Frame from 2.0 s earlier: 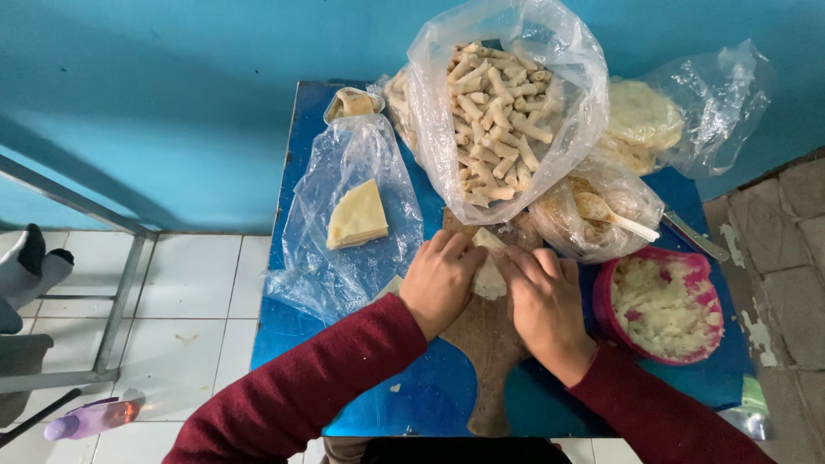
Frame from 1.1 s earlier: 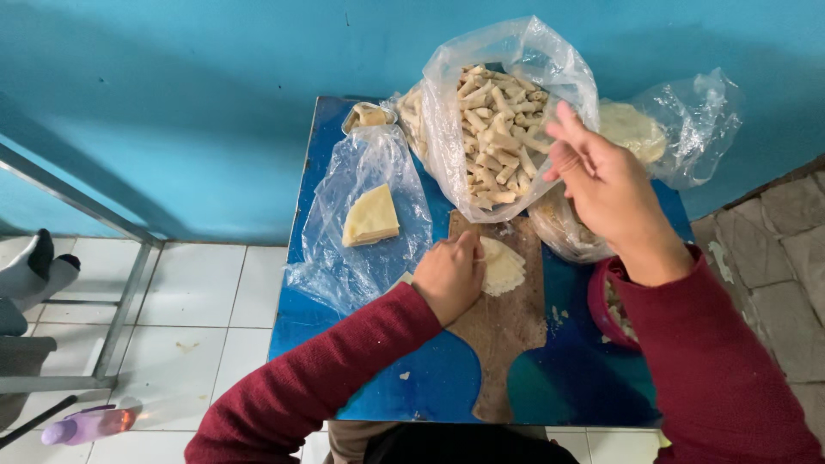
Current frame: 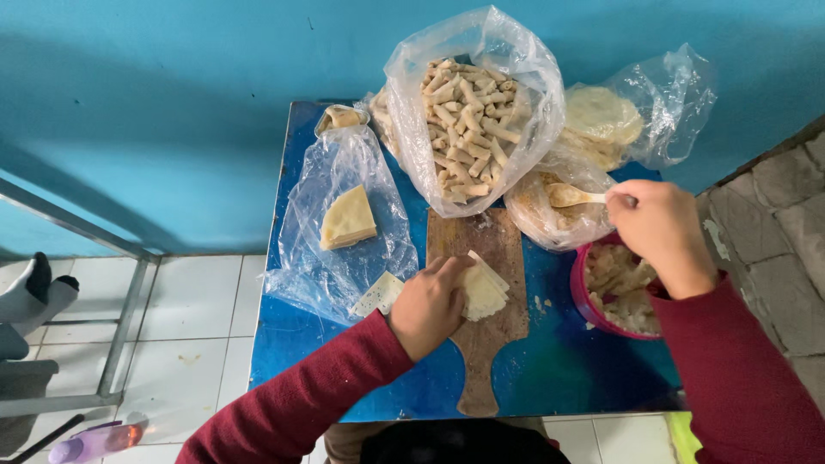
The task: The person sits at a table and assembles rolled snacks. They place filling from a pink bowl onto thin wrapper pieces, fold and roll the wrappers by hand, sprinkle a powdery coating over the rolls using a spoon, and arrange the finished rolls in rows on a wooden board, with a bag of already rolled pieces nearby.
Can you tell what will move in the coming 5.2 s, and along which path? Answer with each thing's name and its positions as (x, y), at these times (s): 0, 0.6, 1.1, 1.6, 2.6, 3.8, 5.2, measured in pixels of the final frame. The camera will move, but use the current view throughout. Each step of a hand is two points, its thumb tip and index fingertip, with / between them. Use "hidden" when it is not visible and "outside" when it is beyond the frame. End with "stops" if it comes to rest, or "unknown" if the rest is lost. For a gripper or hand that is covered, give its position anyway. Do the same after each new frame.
white plastic spoon: (584, 197) (534, 279) (501, 300) (586, 220) stops
thin pastry wrapper: (483, 293) (483, 293) (483, 293) (475, 288) (480, 276) stops
left hand: (458, 291)/(468, 264) (455, 311)/(445, 290) (452, 310)/(447, 299) (477, 305)/(472, 286) (472, 325)/(485, 304) (474, 310)/(467, 288) (462, 312)/(465, 296)
right hand: (612, 192)/(610, 190) (575, 281)/(571, 271) (544, 336)/(534, 313) (583, 252)/(593, 230) (505, 315)/(507, 298) (486, 313)/(495, 304) (485, 303)/(481, 296)

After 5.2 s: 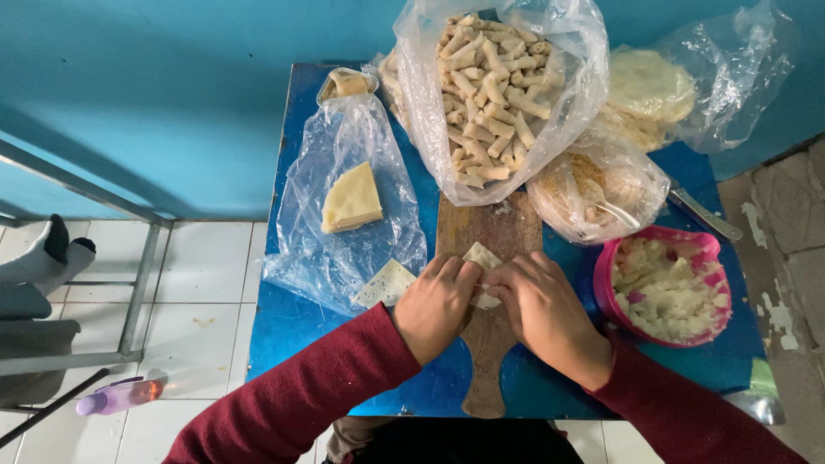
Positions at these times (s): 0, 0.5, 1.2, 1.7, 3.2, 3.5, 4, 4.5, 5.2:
white plastic spoon: (612, 210) (612, 210) (612, 210) hidden (635, 193) (529, 266) (595, 219) (615, 206) (615, 206)
thin pastry wrapper: (483, 277) (480, 274) (482, 260) (509, 221) hidden hidden hidden hidden hidden
left hand: (470, 295)/(474, 279) (465, 297)/(471, 282) (457, 288)/(459, 267) (461, 279)/(461, 259) (468, 277)/(463, 262) (467, 278)/(464, 263) (471, 276)/(472, 258) (486, 287)/(497, 267) (483, 294)/(500, 273)
right hand: (495, 288)/(491, 281) (488, 291)/(493, 282) (488, 268)/(486, 251) (525, 235)/(513, 211) (679, 197)/(666, 191) (569, 265)/(557, 257) (634, 251)/(624, 232) (517, 288)/(529, 284) (520, 280)/(521, 269)

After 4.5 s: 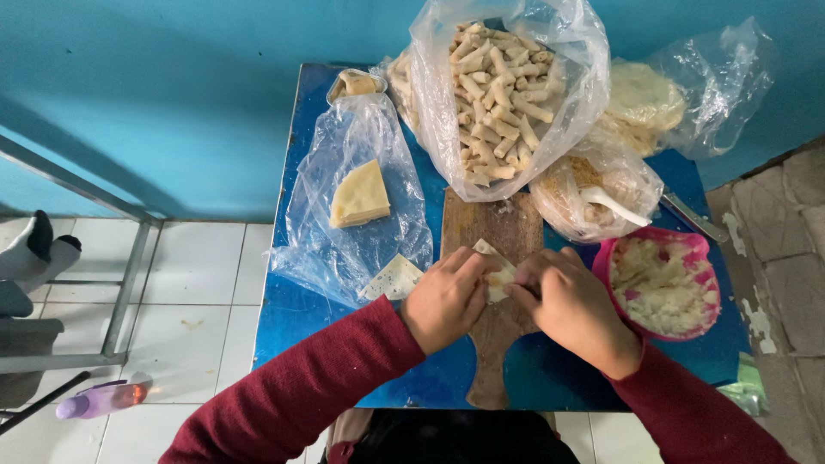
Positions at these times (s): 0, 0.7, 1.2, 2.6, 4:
thin pastry wrapper: (498, 277) (493, 270) (491, 270) (483, 260) (481, 260)
left hand: (484, 286)/(495, 266) (481, 293)/(497, 273) (479, 309)/(476, 280) (463, 279)/(465, 264) (459, 242)/(453, 243)
right hand: (513, 288)/(525, 284) (516, 280)/(518, 269) (498, 290)/(495, 280) (489, 272)/(486, 267) (489, 243)/(487, 236)

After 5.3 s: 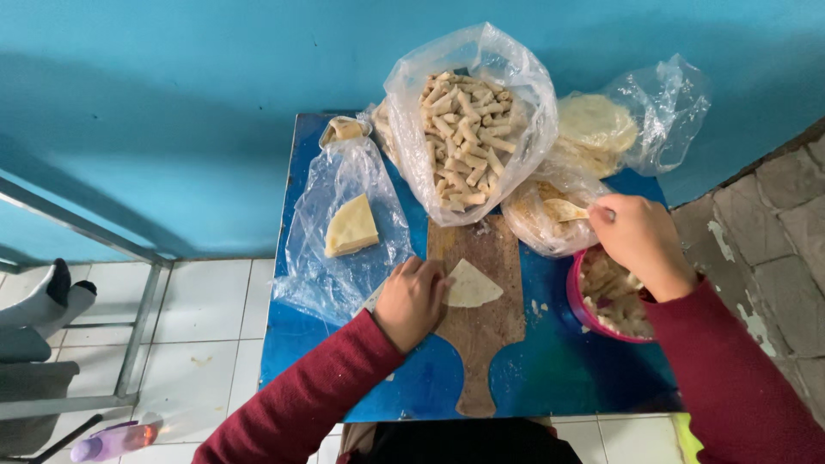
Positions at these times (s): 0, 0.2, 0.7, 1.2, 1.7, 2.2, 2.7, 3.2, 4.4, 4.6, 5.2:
white plastic spoon: (577, 213) (588, 215) (507, 288) (564, 252) (588, 214) stops
left hand: (447, 281)/(441, 280) (449, 296)/(439, 292) (460, 313)/(447, 306) (463, 309)/(454, 299) (475, 299)/(472, 285) (476, 318)/(473, 299) (488, 341)/(477, 309) (478, 309)/(466, 300) (464, 309)/(470, 288) (456, 310)/(462, 292) (425, 270)/(434, 260)
right hand: (592, 208)/(597, 209) (606, 214)/(613, 211) (522, 308)/(525, 293) (592, 262)/(588, 257) (504, 307)/(514, 293) (507, 312)/(505, 296) (509, 321)/(498, 305) (489, 308)/(496, 301) (483, 302)/(483, 294) (494, 291)/(484, 283) (495, 285)/(482, 278)

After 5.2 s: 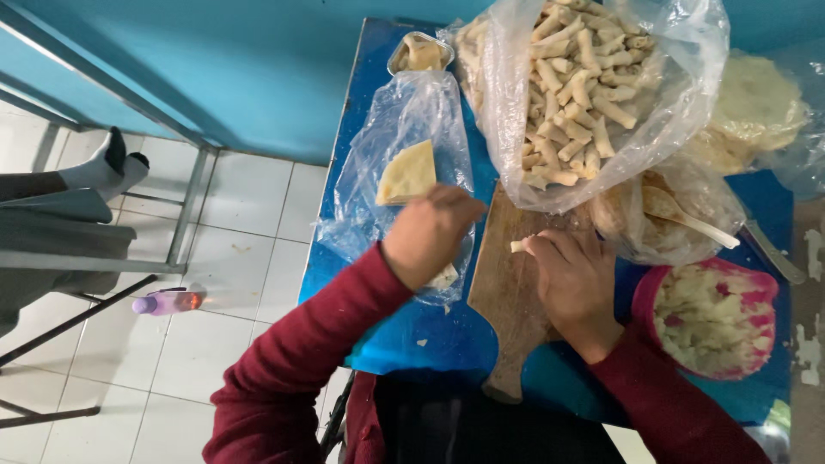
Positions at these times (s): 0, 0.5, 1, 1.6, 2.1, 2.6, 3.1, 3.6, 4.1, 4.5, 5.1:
small stack of wedge-shaped wrappers: (409, 174) (418, 168) (424, 158) (502, 245) (512, 278) (478, 240) (484, 260) (484, 255) (487, 252) (487, 257) (468, 239)
thin pastry wrapper: hidden hidden hidden hidden hidden (541, 272) (518, 232) (524, 231) (544, 225) stops
left hand: (469, 222)/(481, 213) (432, 170)/(410, 143) (419, 163)/(415, 152) (487, 231)/(493, 221) (474, 218)/(533, 237) (474, 232)/(486, 212) (484, 262)/(491, 244) (464, 239)/(488, 226) (452, 230)/(503, 226) (479, 264)/(498, 230) (460, 250)/(466, 207)
right hand: (538, 253)/(527, 242) (531, 239)/(526, 224) (641, 120)/(706, 43) (511, 258)/(539, 223) (528, 281)/(526, 260) (560, 260)/(561, 254) (527, 216)/(539, 204) (540, 237)/(547, 228) (505, 285)/(497, 270) (573, 244)/(564, 238) (525, 277)/(526, 256)

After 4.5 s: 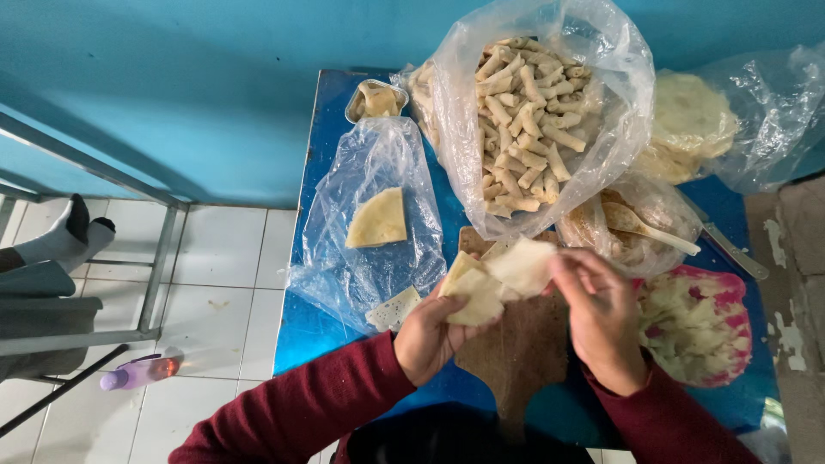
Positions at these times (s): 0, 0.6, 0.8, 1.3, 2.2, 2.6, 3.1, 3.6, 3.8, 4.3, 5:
small stack of wedge-shaped wrappers: (469, 290) (448, 274) (449, 278) (470, 293) (473, 298) (443, 274) (446, 274) (449, 274) (452, 273) (447, 276) (476, 300)
left hand: (463, 297)/(478, 259) (442, 284)/(443, 240) (437, 287)/(445, 245) (445, 296)/(469, 256) (469, 306)/(475, 260) (440, 286)/(433, 241) (444, 289)/(437, 242) (447, 292)/(440, 243) (448, 292)/(441, 243) (445, 295)/(436, 243) (475, 306)/(481, 261)
right hand: (552, 265)/(543, 260) (511, 304)/(508, 283) (500, 309)/(502, 285) (483, 322)/(487, 306) (529, 289)/(520, 285) (523, 299)/(523, 286) (519, 299)/(520, 278) (537, 276)/(544, 275) (540, 284)/(548, 282) (519, 294)/(524, 278) (539, 294)/(530, 288)

